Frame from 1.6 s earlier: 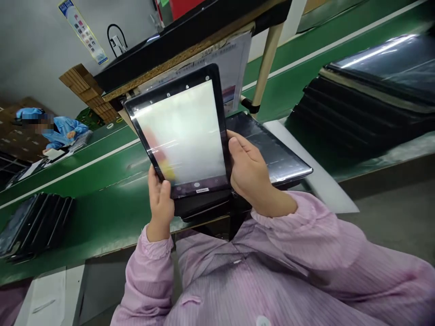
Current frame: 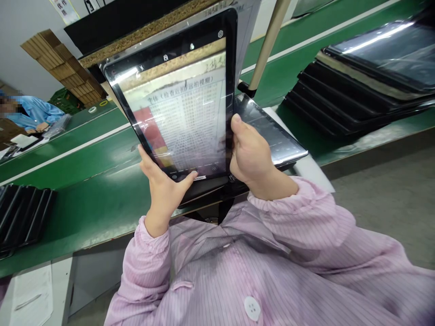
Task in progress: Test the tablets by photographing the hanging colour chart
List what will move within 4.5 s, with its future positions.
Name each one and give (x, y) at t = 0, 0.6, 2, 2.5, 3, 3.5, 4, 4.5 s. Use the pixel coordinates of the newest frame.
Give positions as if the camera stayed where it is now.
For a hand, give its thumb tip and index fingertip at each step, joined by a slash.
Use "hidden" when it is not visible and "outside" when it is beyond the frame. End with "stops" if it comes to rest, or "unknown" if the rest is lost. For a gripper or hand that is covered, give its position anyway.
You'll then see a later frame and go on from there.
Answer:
black tablet: (178, 104) (177, 113) (194, 143) stops
black tablet: (275, 140) (275, 140) (275, 140) (275, 140) (275, 112) (273, 71) (250, 92) (235, 105)
left hand: (195, 173)/(139, 145) (134, 158)/(131, 135) (219, 159)/(215, 133) (244, 185)/(249, 151) (254, 200)/(267, 169) (272, 148)/(208, 124) (267, 164)/(213, 147) (260, 190)/(197, 172)
right hand: (233, 108)/(207, 117) (237, 92)/(205, 113) (285, 98)/(265, 97) (272, 97)/(259, 97) unknown

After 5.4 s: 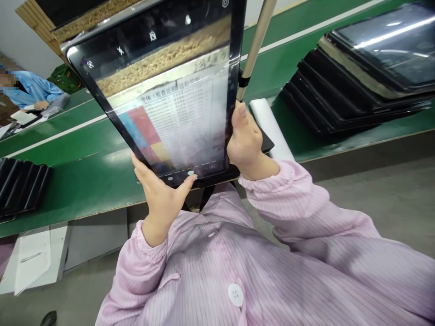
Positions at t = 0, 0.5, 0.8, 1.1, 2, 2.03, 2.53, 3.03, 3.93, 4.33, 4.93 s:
black tablet: (170, 95) (166, 99) (163, 93) (164, 93) (160, 94) (160, 94) (173, 121) (221, 119) (223, 123) stops
left hand: (195, 174)/(133, 151) (194, 172)/(134, 148) (193, 170)/(134, 143) (194, 167)/(137, 139) (193, 166)/(136, 139) (194, 167)/(135, 139) (134, 160)/(136, 141) (181, 137)/(174, 128) (145, 138)/(152, 129) (151, 139)/(156, 131) (162, 136)/(170, 131)
right hand: (239, 100)/(203, 104) (235, 97)/(202, 99) (236, 83)/(200, 89) (234, 81)/(204, 88) (234, 78)/(201, 82) (234, 78)/(200, 82) (269, 67)/(227, 36) (301, 19)/(262, 17) (226, 107)/(208, 108) (248, 93)/(231, 113) (267, 86)/(244, 105)

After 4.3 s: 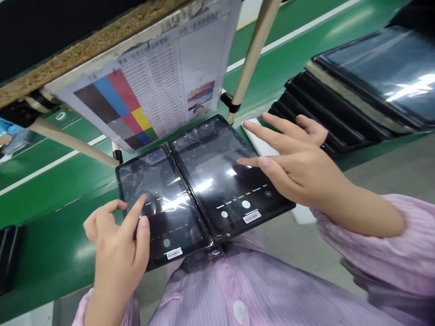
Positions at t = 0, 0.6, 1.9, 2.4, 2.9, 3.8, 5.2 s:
black tablet: (228, 177) (228, 177) (242, 167) (166, 195) (155, 190) (99, 233) (99, 233)
left hand: (143, 217)/(147, 199) (157, 212)/(165, 196) (127, 224)/(117, 205) (122, 221)/(120, 198) unknown
right hand: (261, 158)/(237, 167) (286, 153)/(251, 160) (239, 144)/(224, 139) (161, 172)/(156, 160) (145, 190)/(145, 174) (270, 171)/(256, 161) (241, 149)/(228, 140)

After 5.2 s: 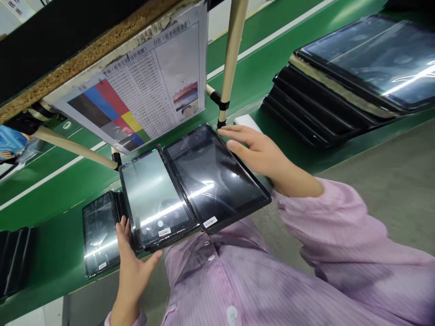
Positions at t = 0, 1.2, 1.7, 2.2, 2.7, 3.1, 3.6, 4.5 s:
white foam strip: (253, 131) (253, 131) (240, 145) (228, 159) (272, 154) (313, 150) (344, 155) (259, 158)
left hand: (158, 247)/(115, 225) (143, 256)/(104, 239) (158, 260)/(160, 231) (159, 247)/(159, 222) (124, 252)/(122, 226) (216, 234)/(221, 212) (208, 232)/(221, 208) (172, 235)/(158, 210)
right hand: (224, 144)/(214, 137) (252, 146)/(259, 128) unknown

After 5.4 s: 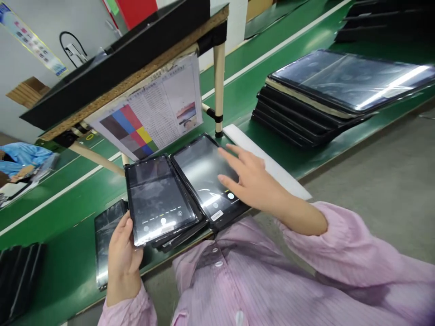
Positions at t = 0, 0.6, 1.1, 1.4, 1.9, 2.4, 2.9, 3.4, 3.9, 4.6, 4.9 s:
black tablet: (158, 199) (161, 175) (160, 172) (159, 174) (157, 173) (157, 167) (156, 165) (156, 167) (154, 167) (157, 209) (158, 206)
left hand: (135, 218)/(133, 210) (146, 227)/(133, 207) (187, 216)/(130, 212) (191, 217)/(129, 214) (188, 217)/(130, 214) (192, 214)/(133, 209) (192, 213)/(136, 208) (192, 214)/(136, 211) (191, 219)/(138, 210) (135, 235)/(125, 216) (130, 234)/(122, 217)
right hand: (220, 176)/(217, 153) (203, 169)/(182, 170) (198, 168)/(182, 172) (200, 169)/(183, 171) (199, 168)/(182, 170) (204, 163)/(184, 165) (201, 162)/(185, 170) (202, 168)/(189, 174) (202, 163)/(185, 164) (172, 182)/(159, 139) (174, 173)/(167, 137)

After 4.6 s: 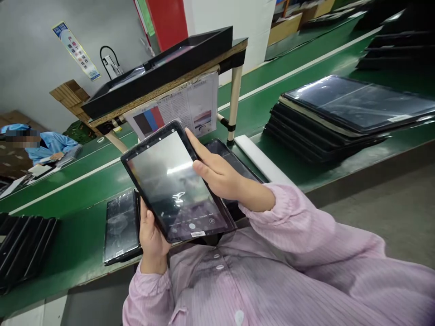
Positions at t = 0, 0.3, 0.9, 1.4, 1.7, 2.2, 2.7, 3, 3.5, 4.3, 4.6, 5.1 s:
black tablet: (175, 184) (172, 189) (175, 195) (161, 224) stops
black tablet: (233, 165) (233, 165) (233, 165) (233, 170) (189, 161) (183, 161) (182, 162) (181, 163) (186, 179) (238, 171) (230, 174) (221, 175)
left hand: (150, 209)/(142, 194) (146, 208)/(139, 195) (148, 199)/(150, 193) (152, 204)/(146, 191) (194, 203)/(158, 182) (199, 204)/(154, 192) (200, 204)/(153, 193) (201, 204)/(154, 192) (155, 205)/(147, 186) (206, 173)/(200, 164) (230, 213)/(228, 182) (163, 205)/(169, 192)
right hand: (191, 160)/(183, 131) (192, 158)/(187, 132) (232, 149)/(225, 145) (234, 155)/(233, 134) (221, 158)/(209, 133) (221, 150)/(198, 155) (223, 152)/(198, 157) (222, 152)/(198, 156) (231, 157)/(206, 132) (259, 122)/(235, 128) (240, 129)/(227, 135) (223, 170)/(215, 174)

